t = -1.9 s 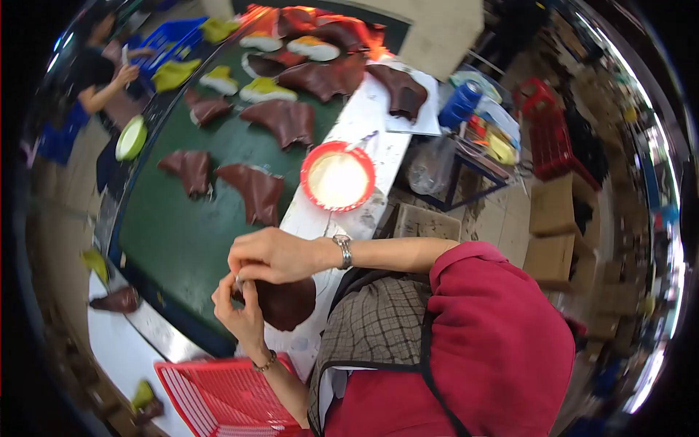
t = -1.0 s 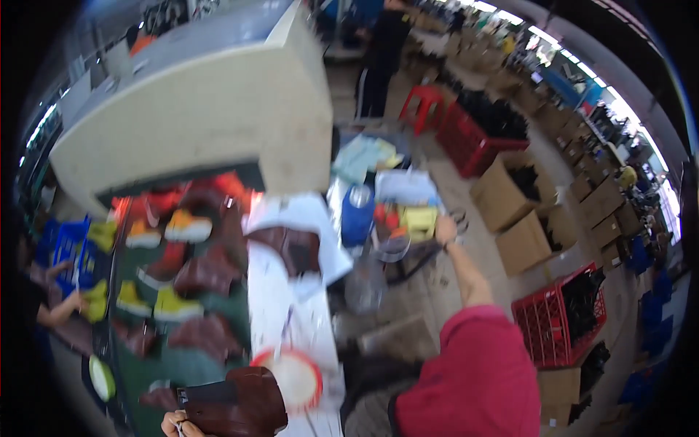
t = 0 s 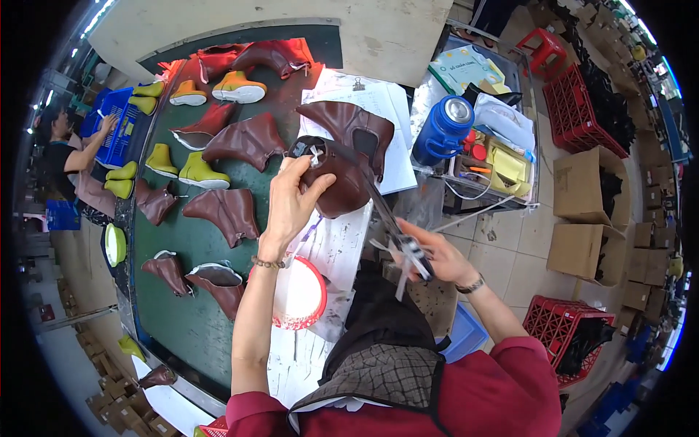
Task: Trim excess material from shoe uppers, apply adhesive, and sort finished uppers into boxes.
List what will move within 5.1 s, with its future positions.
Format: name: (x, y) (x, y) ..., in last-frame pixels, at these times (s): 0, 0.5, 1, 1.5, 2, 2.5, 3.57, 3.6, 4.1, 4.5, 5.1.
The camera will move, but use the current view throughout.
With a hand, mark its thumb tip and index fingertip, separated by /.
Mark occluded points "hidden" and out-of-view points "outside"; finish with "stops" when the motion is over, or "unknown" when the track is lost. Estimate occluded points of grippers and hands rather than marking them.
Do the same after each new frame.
brown leather boot upper: (333, 177) (340, 170) (344, 173) (337, 170) (332, 179) (341, 172) (214, 350) (212, 360) (191, 368) (237, 388) (286, 393)
brown leather boot upper: (333, 177) (340, 170) (344, 172) (337, 169) (332, 178) (341, 172) (219, 358) (217, 368) (259, 407) stops
large black-handled scissors: (393, 227) (393, 185) (392, 184) (412, 200) (384, 216) (409, 222) (455, 340) (455, 340) hidden hidden hidden
left hand: (332, 180)/(317, 166) (347, 159)/(334, 137) (349, 168)/(339, 148) (359, 184)/(354, 169) (351, 189)/(341, 182) (357, 213)/(351, 209) (240, 384)/(226, 386) (243, 392)/(230, 392) (329, 403)/(320, 403) (253, 402)/(237, 383) (282, 390)/(274, 375)
right hand: (411, 269)/(396, 218) (414, 208)/(371, 196) (417, 205)/(375, 196) (455, 216)/(394, 224) (398, 251)/(374, 226) (421, 242)/(385, 254) (212, 317)/(215, 324) (199, 331)/(204, 341) (204, 375)/(211, 366) (290, 415)/(286, 408) (253, 377)/(247, 370)

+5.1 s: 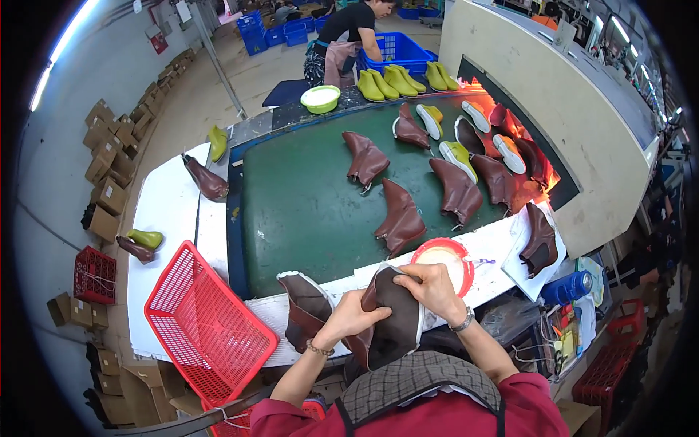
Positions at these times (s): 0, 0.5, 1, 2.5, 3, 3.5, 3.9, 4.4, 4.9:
brown leather boot upper: (388, 317) (359, 310) (370, 313) (391, 290) (398, 307) (394, 251) (400, 235) (372, 228) (390, 238)
white and purple glue toothbrush: (481, 261) (478, 260) (477, 263) (470, 278) (451, 263) (455, 256) (405, 272) (436, 253) (458, 279)
left hand: (388, 312)/(385, 299) (357, 301)/(358, 292) (365, 307)/(370, 296) (394, 276)/(391, 272) (405, 294)/(401, 287) (389, 236)/(387, 234) (387, 218)/(389, 210) (376, 262)/(341, 231) (375, 273)/(359, 237)
right hand: (399, 280)/(399, 272) (492, 274)/(494, 255) (483, 267)/(485, 260) (476, 286)/(479, 282) (467, 272)/(470, 260) (456, 269)/(462, 254) (415, 278)/(411, 261) (436, 266)/(443, 248) (463, 287)/(464, 284)

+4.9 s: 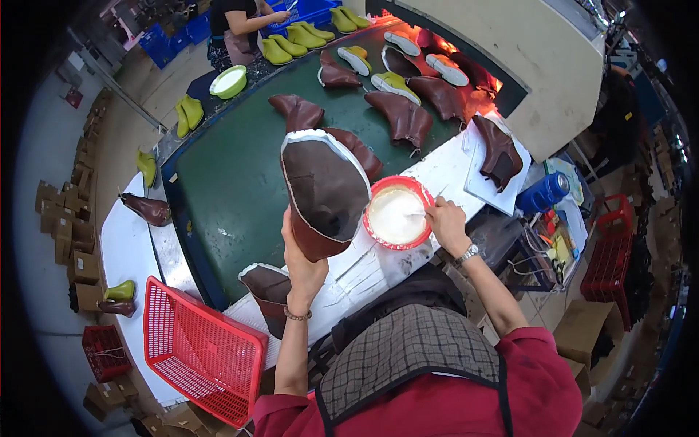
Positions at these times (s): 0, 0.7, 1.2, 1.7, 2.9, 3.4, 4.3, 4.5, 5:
brown leather boot upper: (324, 194) (342, 189) (332, 150) (339, 183) (307, 203) (314, 249) (363, 260) (359, 245) (275, 192)
white and purple glue toothbrush: (422, 213) (413, 175) (401, 206) (425, 178) (421, 205) (411, 190) (344, 201) (329, 196) (423, 178)
left hand: (323, 237)/(290, 205) (345, 251)/(295, 210) (334, 213)/(285, 191) (335, 249)/(284, 203) (293, 251)/(260, 207) (280, 282)/(278, 250) (321, 278)/(325, 239) (318, 286)/(323, 247) (287, 213)/(262, 206)
right hand: (429, 219)/(430, 216) (433, 186)/(434, 172) (425, 213)/(424, 199) (446, 189)/(445, 178) (431, 206)/(433, 204) (434, 194)/(431, 185) (372, 187)/(365, 178) (355, 185)/(345, 174) (434, 185)/(433, 181)

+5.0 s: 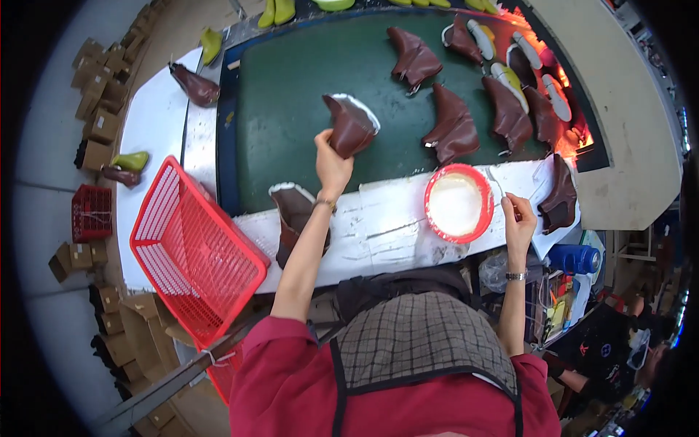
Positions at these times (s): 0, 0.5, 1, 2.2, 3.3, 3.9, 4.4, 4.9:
brown leather boot upper: (352, 123) (377, 132) stops
brown leather boot upper: (293, 219) (293, 219) (316, 246) (469, 178) (506, 175) (591, 233) (619, 244) (594, 216)
white and purple glue toothbrush: (499, 188) (474, 215) (480, 221) (489, 183) (491, 201) (504, 213) (505, 208) (472, 242)
left hand: (352, 149)/(330, 131) (256, 180)/(247, 177) (302, 216)/(293, 207) (408, 145)/(398, 127) (360, 193)/(356, 152) (399, 212)/(417, 177) (423, 206)/(413, 167) (433, 184)/(432, 160)
right hand: (506, 201)/(506, 196) (480, 219)/(482, 216) (492, 225)/(496, 219) (452, 187)/(456, 178) (498, 213)/(500, 211) (512, 229)/(516, 221) (514, 228)/(522, 218) (490, 260)/(496, 247)

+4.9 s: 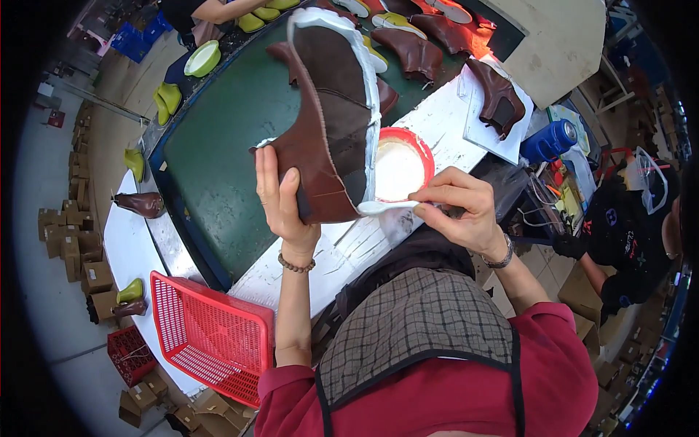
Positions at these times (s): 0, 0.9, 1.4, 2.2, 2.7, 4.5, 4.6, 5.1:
brown leather boot upper: (325, 126) (325, 200) (331, 207) (295, 204) (233, 167) (262, 91) stops
white and purple glue toothbrush: (391, 205) (392, 146) (368, 145) (367, 138) (396, 133) (416, 180) stops
clipped stack of papers: (495, 115) (495, 115) (495, 115) (495, 115) (495, 115) (494, 97) (498, 91) (514, 89)
brown boot upper with black elastic panel: (498, 99) (498, 99) (498, 99) (498, 99) (498, 99) (498, 99) (505, 82) (508, 63)
left hand: (317, 179)/(291, 165) (272, 212)/(271, 196) (280, 213)/(280, 197) (262, 230)/(256, 213) (251, 205)/(246, 198) (242, 217)/(231, 206) (252, 191)/(242, 178) (283, 165)/(279, 154)
right hand: (423, 210)/(418, 195) (418, 150)/(415, 139) (400, 143)/(394, 134) (390, 138)/(386, 128) (417, 135)/(416, 131) (508, 142)/(498, 112) (523, 129)/(513, 101) (543, 108)/(534, 89)

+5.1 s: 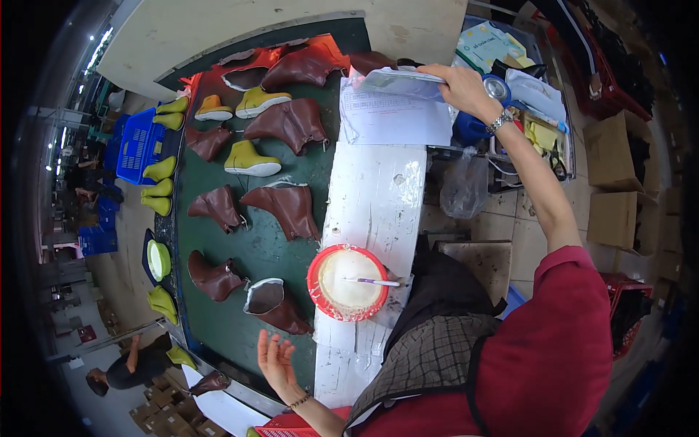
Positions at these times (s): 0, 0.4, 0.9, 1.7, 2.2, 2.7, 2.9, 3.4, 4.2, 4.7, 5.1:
clipped stack of papers: (399, 98) (397, 100) (397, 98) (397, 100) (378, 106) (402, 134) stops
brown boot upper with black elastic panel: (374, 61) (374, 61) (368, 61) (363, 64) (360, 59) (392, 105) stops
left hand: (271, 343)/(263, 331) (320, 350)/(315, 343) (321, 353)/(316, 347) (320, 354)/(316, 349) (324, 352)/(319, 346) (330, 345)/(326, 338) (328, 341)/(325, 334) (330, 338)/(325, 330) (337, 374)/(336, 361) (338, 373)/(343, 362) (339, 375)/(347, 366)
right hand: (446, 83)/(421, 70) (445, 83)/(420, 69) (447, 79)/(426, 65) (445, 80)/(430, 66) (437, 87)/(423, 66) (429, 175)/(416, 152) (402, 204)/(395, 193) (337, 312)/(327, 309) (339, 385)/(322, 387) (344, 388)/(324, 390) (345, 389)/(325, 391)

